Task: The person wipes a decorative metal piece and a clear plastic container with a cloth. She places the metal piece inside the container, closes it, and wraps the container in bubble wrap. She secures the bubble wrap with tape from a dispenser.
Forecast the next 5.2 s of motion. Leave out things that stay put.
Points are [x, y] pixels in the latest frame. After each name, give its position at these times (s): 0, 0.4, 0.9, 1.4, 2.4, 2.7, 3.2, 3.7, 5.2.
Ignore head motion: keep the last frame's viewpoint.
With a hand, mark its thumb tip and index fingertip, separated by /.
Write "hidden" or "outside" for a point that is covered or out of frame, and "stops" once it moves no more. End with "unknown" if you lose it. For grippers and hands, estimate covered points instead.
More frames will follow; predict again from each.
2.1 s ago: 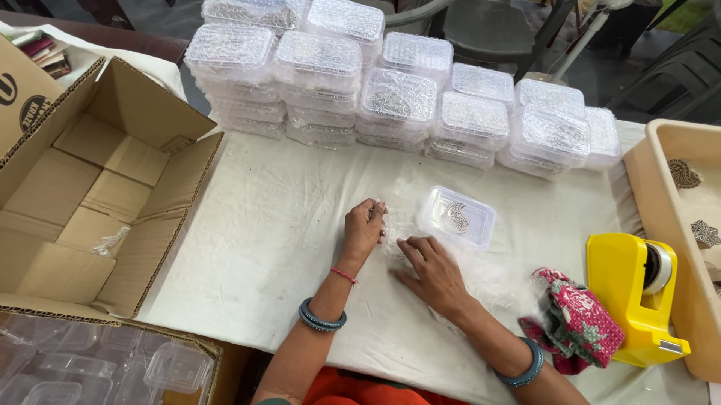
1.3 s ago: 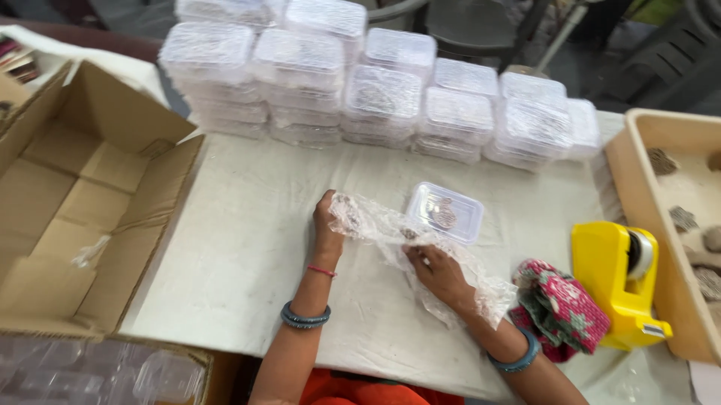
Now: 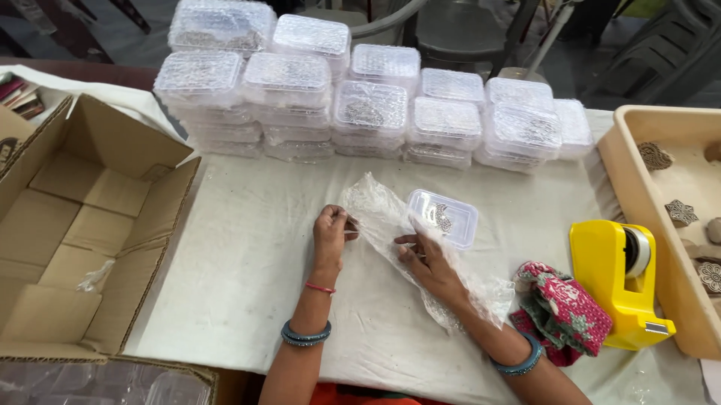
bubble wrap sheet: [415, 245] [404, 233] [431, 253] [450, 237] [426, 217] [430, 219] [432, 222] [430, 226] [425, 242]
left hand: [344, 211]/[348, 214] [327, 216]/[331, 220] [394, 256]/[394, 198] [393, 208]/[398, 194] [372, 179]/[367, 165] [436, 212]/[441, 194] [416, 258]/[415, 192] [400, 208]/[398, 193] [382, 207]/[367, 197]
right hand: [402, 250]/[410, 219] [393, 265]/[409, 222] [411, 263]/[414, 252] [457, 225]/[443, 226] [434, 245]/[451, 190] [433, 251]/[451, 194] [441, 272]/[467, 205] [480, 228]/[482, 213] [496, 216]/[499, 213]

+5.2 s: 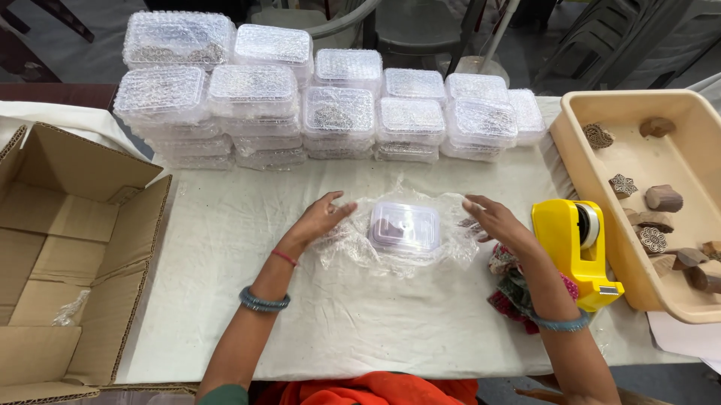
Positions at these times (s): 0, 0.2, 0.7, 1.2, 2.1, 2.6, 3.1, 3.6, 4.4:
clear plastic container with decorative piece: [404, 227] [404, 227] [404, 227] [404, 227] [413, 218] [412, 217] [416, 216] [415, 219] [421, 219]
bubble wrap sheet: [400, 234] [398, 232] [395, 233] [408, 233] [412, 223] [411, 219] [415, 222] stops
left hand: [355, 205]/[339, 195] [335, 227]/[328, 197] [376, 290]/[387, 248] [399, 233]/[391, 237] [396, 222]/[395, 217] [408, 195]/[400, 185] [414, 229]/[407, 211] [414, 228]/[407, 212] [414, 228]/[415, 204]
right hand: [465, 203]/[467, 199] [463, 238]/[471, 193] [456, 265]/[466, 241] [458, 255]/[451, 235] [422, 249]/[423, 220] [422, 241]/[423, 216] [422, 239]/[421, 218] [445, 202]/[433, 183] [454, 240]/[478, 213]

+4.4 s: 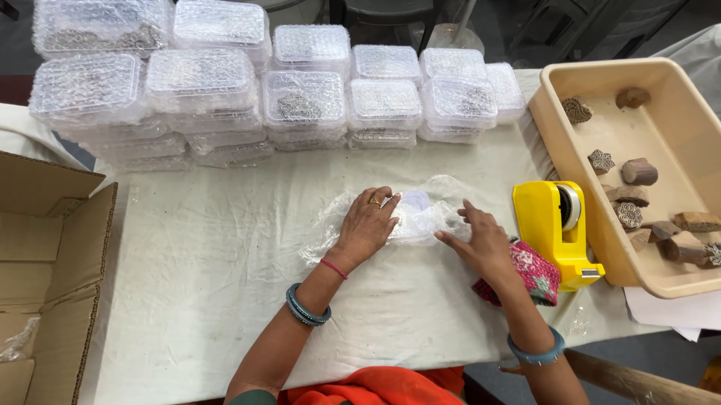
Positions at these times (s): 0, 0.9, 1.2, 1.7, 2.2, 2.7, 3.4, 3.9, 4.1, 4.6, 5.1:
bubble wrap sheet: [402, 218] [395, 217] [398, 214] [394, 216] [394, 215] [398, 217] [400, 222] [400, 220] [401, 221] [399, 221] [387, 216]
left hand: [398, 221]/[398, 195] [397, 223]/[393, 185] [397, 220]/[395, 208] [397, 224]/[388, 210] [399, 221]/[391, 202] [395, 216]/[400, 201] [393, 219]/[406, 210] [393, 219]/[404, 208] [392, 219]/[403, 210] [394, 220]/[401, 212] [393, 226]/[412, 202]
right hand: [440, 231]/[463, 201] [401, 192]/[406, 180] [424, 192]/[434, 171] [405, 218]/[404, 206] [405, 206]/[404, 196] [446, 193]/[449, 182] [431, 203]/[421, 174] [439, 200]/[444, 179] [449, 211]/[459, 182] [441, 199]/[434, 190] [392, 247]/[397, 219]

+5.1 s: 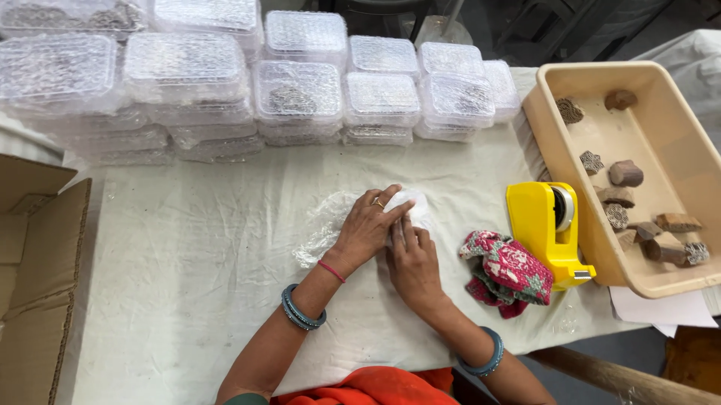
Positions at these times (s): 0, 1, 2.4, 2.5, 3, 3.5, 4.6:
left hand: [390, 226]/[410, 201] [391, 220]/[399, 203] [397, 219]/[395, 209] stops
right hand: [389, 247]/[395, 219] [426, 210]/[426, 202] [405, 266]/[404, 242] [444, 243]/[444, 227] [396, 262]/[399, 234] [439, 241]/[446, 220] [404, 288]/[404, 262]

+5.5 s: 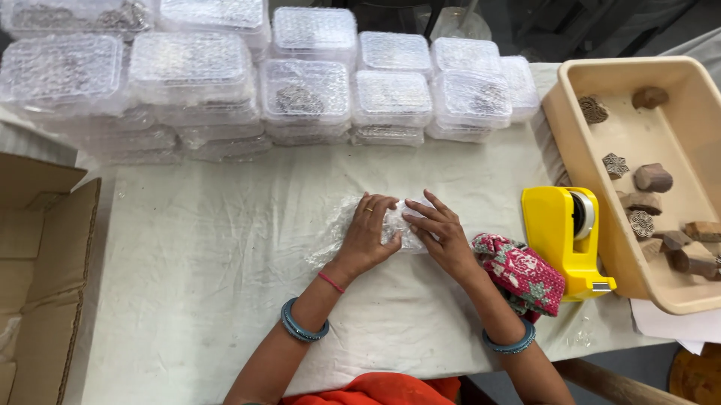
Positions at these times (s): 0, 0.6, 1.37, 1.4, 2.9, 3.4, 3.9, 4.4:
left hand: [399, 234]/[397, 201] [376, 239]/[378, 218] [406, 243]/[399, 227] [404, 242]/[399, 226] [406, 253]/[398, 211] [398, 240]/[399, 216] [399, 242]/[398, 215] [397, 240]/[399, 223]
right hand: [412, 230]/[402, 214] [410, 228]/[401, 216] [423, 228]/[410, 205] [425, 232]/[413, 202] [448, 209]/[449, 186] [404, 230]/[400, 202] [412, 251]/[407, 195] [412, 237]/[408, 205]

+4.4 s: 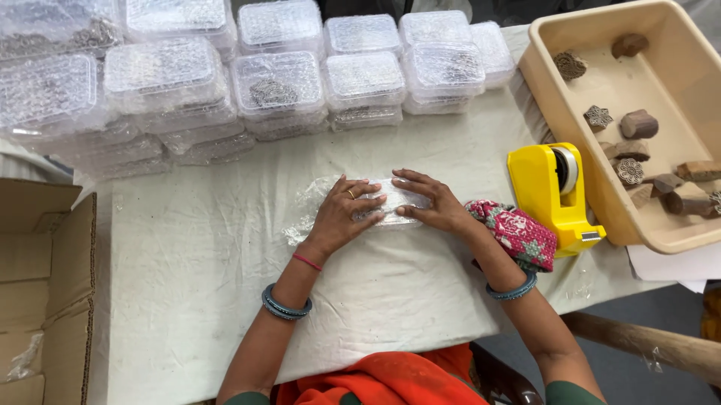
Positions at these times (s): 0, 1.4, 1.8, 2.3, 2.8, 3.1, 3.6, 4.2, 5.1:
bubble wrap sheet: [381, 206] [374, 207] [372, 209] [371, 206] [372, 205] [374, 206] [371, 205] stops
strip of clear tape: hidden hidden hidden [591, 208] [583, 255] [584, 255] [464, 219] [382, 190] [386, 184]
right hand: [399, 214]/[393, 184] [617, 228]/[616, 223] [587, 224]/[585, 226] [610, 233]/[610, 238] [590, 259]/[586, 261] [585, 258]/[583, 262] [469, 217]/[470, 217] [383, 183]/[392, 186] [375, 193]/[403, 173]

